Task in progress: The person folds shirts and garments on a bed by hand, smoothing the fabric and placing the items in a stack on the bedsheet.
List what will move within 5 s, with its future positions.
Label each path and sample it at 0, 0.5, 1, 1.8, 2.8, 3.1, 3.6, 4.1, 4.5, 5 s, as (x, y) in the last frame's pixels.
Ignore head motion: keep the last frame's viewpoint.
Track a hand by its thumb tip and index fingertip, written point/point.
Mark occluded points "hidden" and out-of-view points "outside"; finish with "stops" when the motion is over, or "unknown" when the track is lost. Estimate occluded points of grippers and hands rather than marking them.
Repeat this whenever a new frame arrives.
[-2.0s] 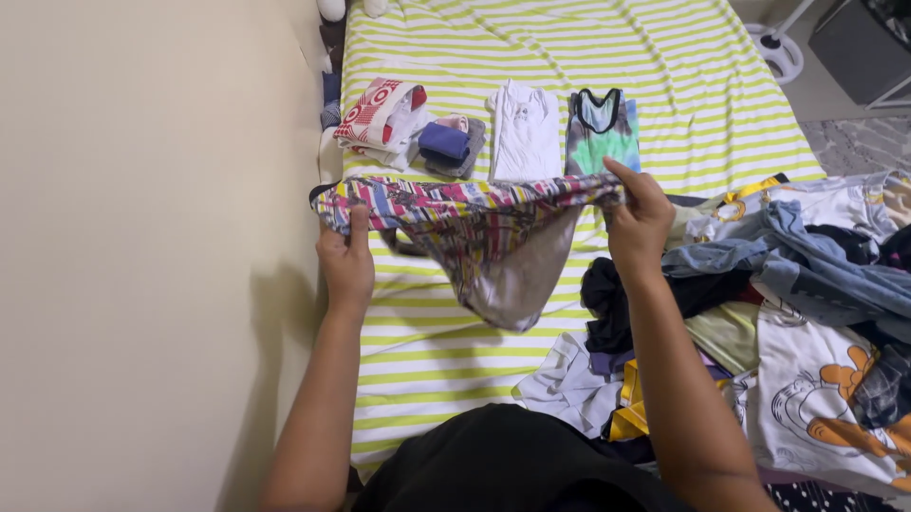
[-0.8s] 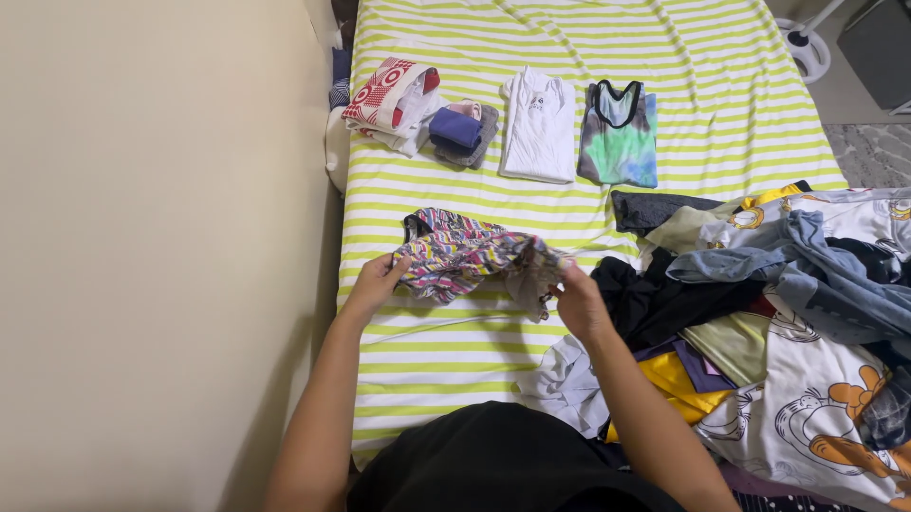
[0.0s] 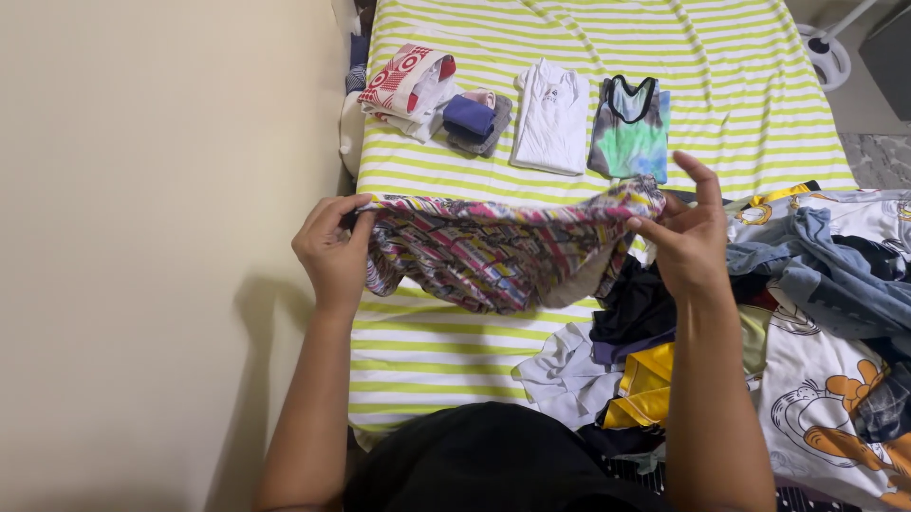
multicolored patterned tank top: (498, 249) (479, 281) (469, 320) (450, 261) (463, 280) (458, 278) (463, 275) (473, 285) (472, 273) (459, 265)
left hand: (371, 214)/(365, 197) (339, 240)/(327, 235) (360, 261)/(342, 261) (408, 318)/(388, 318) (378, 284)/(360, 279) (359, 265)/(356, 273) (361, 263)/(338, 248) (426, 225)/(419, 209) (410, 200)/(397, 199) (376, 229)/(362, 219)
right hand: (636, 223)/(668, 168) (616, 275)/(615, 235) (649, 242)/(640, 240) (522, 320)/(537, 320) (533, 236)/(533, 226) (515, 218)/(518, 204) (535, 217)/(549, 191) (540, 214)/(544, 203) (542, 193)/(553, 195) (502, 217)/(510, 192)

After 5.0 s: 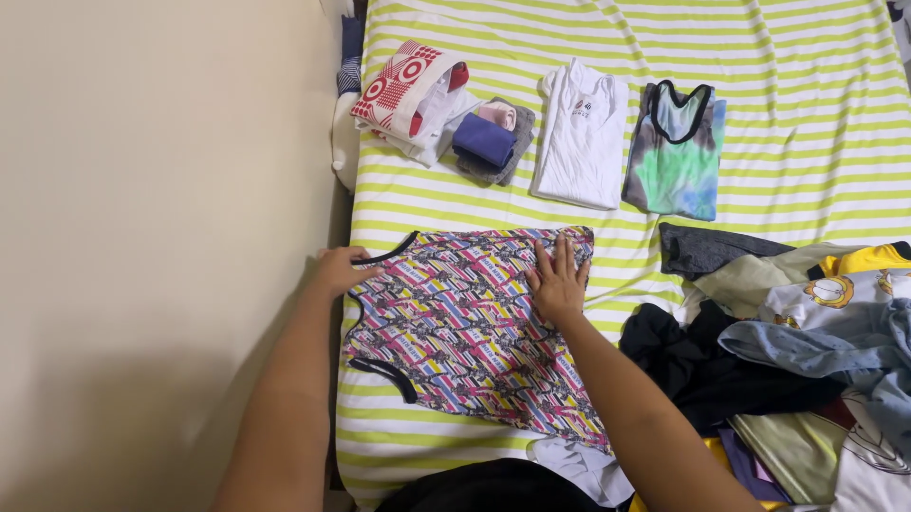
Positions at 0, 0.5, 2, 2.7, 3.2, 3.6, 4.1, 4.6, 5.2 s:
multicolored patterned tank top: (473, 324) (472, 344) (484, 359) (474, 335) (476, 322) (481, 303) (477, 325) (476, 351) (473, 344)
left hand: (380, 276)/(364, 260) (398, 330)/(386, 307) (410, 361)/(411, 351) (384, 328)/(366, 331) (363, 327)/(347, 325) (424, 253)/(424, 235) (410, 303)/(415, 297) (413, 347)/(418, 338) (430, 319)/(396, 276)
right hand: (527, 271)/(538, 240) (563, 317)/(567, 287) (587, 383)/(586, 378) (591, 349)/(582, 317) (582, 338)/(605, 321) (585, 254)/(593, 226) (598, 315)/(597, 305) (584, 343)/(587, 341) (603, 293)/(614, 299)

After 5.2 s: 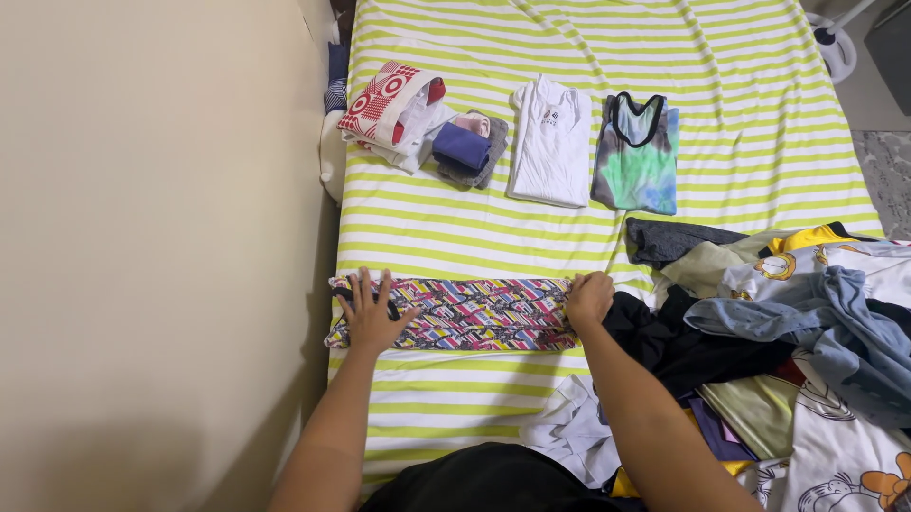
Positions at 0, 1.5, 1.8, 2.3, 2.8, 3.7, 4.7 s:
multicolored patterned tank top: (455, 313) (397, 301) (440, 279) (500, 275) stops
green and blue tie-dye tank top: (636, 155) (636, 155) (636, 155) (636, 155) (624, 159) (437, 305) (464, 364)
left hand: (416, 308)/(383, 270) (358, 305)/(348, 301) (389, 260)/(445, 252) (442, 266)/(445, 262) (431, 285)/(435, 277) (370, 325)/(399, 313) (429, 401)/(431, 333)
right hand: (577, 275)/(588, 281) (432, 296)/(429, 290) (455, 335)/(429, 309) (529, 313)/(528, 298) (619, 189)/(626, 187) (508, 350)/(480, 263) (444, 341)/(437, 318)

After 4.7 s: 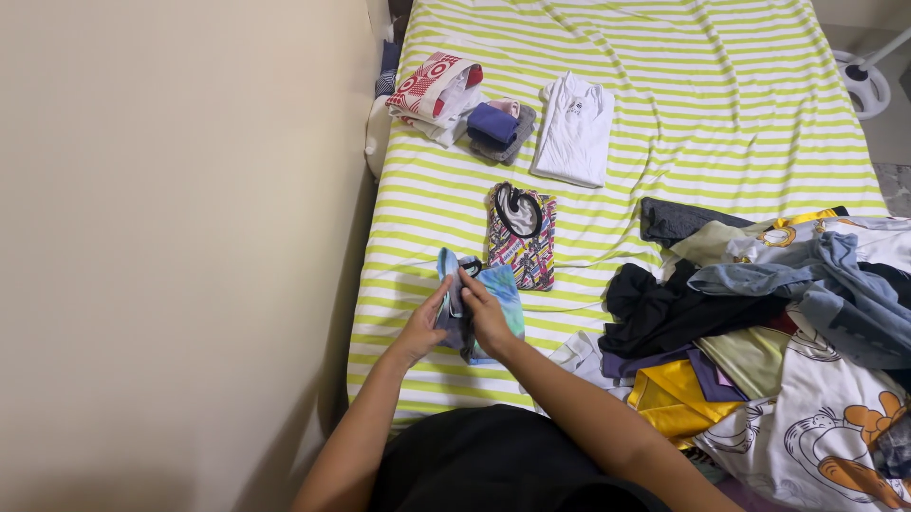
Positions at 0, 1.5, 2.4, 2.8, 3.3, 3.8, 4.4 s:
green and blue tie-dye tank top: (481, 304) (476, 343) (475, 345) (472, 345) (419, 340) (501, 341) (507, 343)
left hand: (447, 337)/(453, 278) (371, 356)/(372, 349) (374, 333)/(346, 332) (371, 333)/(357, 327) (318, 331)/(300, 292) (504, 350)/(506, 309) (453, 320)/(442, 298)
right hand: (464, 290)/(458, 271) (548, 352)/(545, 346) (547, 337)/(557, 311) (552, 334)/(571, 305) (522, 344)/(529, 313) (525, 332)/(525, 317) (559, 325)/(575, 313)

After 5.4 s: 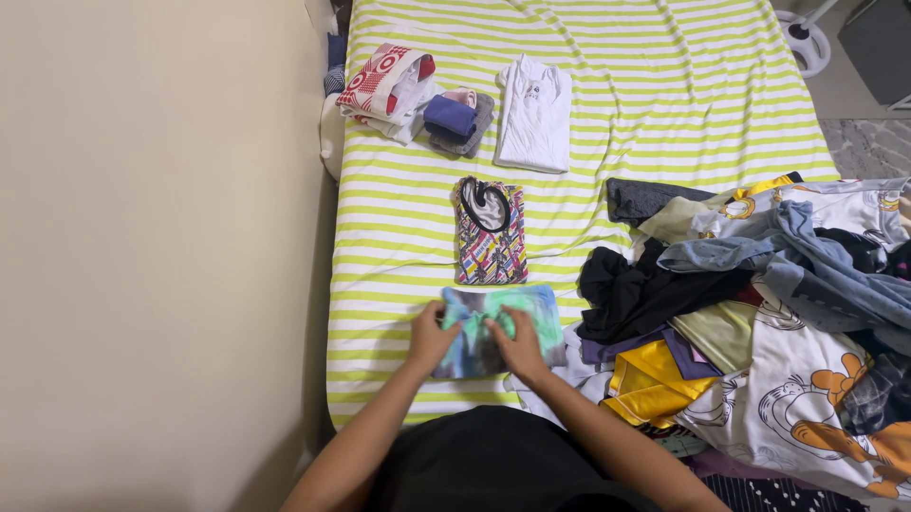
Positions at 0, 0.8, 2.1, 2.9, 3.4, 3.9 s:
green and blue tie-dye tank top: (495, 330) (496, 199) (502, 209) (441, 229) (443, 330) (444, 320)
left hand: (462, 321)/(450, 311) (452, 304)/(451, 292) (466, 233)/(452, 226) (395, 271)/(421, 260) (371, 325)/(355, 316) (398, 318)/(386, 312)
right hand: (495, 318)/(507, 302) (512, 231)/(516, 221) (556, 231)/(542, 230) (471, 197)/(467, 151) (518, 302)/(520, 299) (460, 314)/(464, 292)

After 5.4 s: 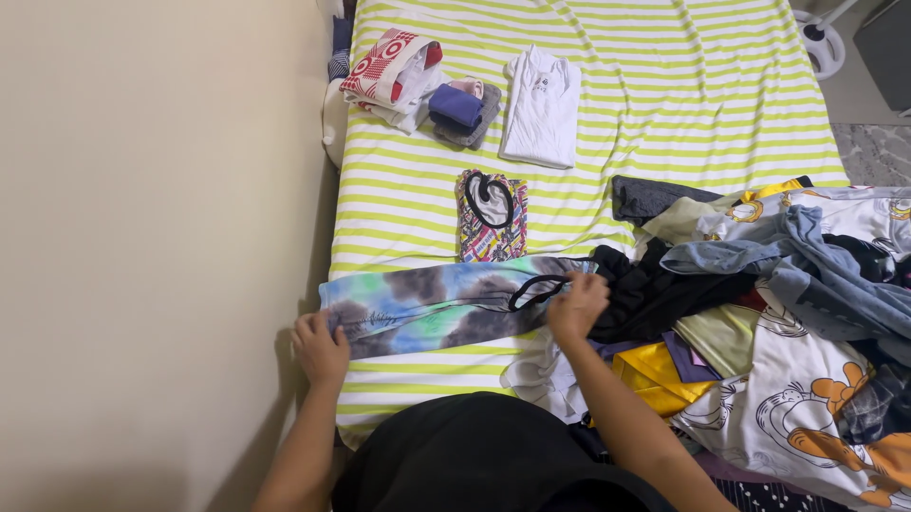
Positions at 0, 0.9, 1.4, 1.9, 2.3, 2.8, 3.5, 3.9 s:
green and blue tie-dye tank top: (453, 306) (453, 310) (453, 311) (503, 296) (524, 302) (541, 299) (561, 278) (546, 217)
left hand: (339, 331)/(326, 313) (345, 334)/(340, 337) (344, 326)/(331, 330) (494, 310)/(481, 287) (471, 320)/(446, 303) (490, 314)/(479, 303) (547, 317)/(541, 250) (487, 275)/(463, 238)
right hand: (559, 295)/(567, 276) (554, 310)/(559, 302) (584, 308)/(587, 302) (529, 288)/(509, 280) (578, 301)/(583, 277) (492, 291)/(492, 279) (549, 275)/(551, 274) (567, 204)/(578, 185)

